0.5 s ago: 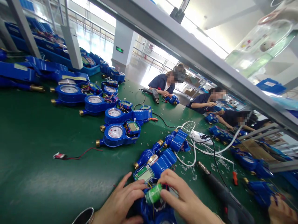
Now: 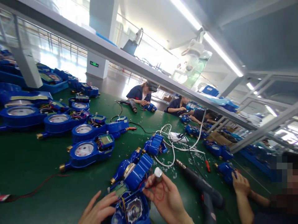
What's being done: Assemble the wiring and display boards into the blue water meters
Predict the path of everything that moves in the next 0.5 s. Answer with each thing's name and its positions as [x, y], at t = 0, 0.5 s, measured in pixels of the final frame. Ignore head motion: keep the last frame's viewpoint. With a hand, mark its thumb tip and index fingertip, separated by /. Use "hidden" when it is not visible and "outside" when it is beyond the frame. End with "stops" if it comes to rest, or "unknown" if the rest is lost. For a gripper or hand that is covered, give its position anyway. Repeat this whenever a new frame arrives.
green cylindrical battery with wires: [158, 175] [148, 189]
right hand: [162, 172]/[153, 179] [156, 179]/[143, 189]

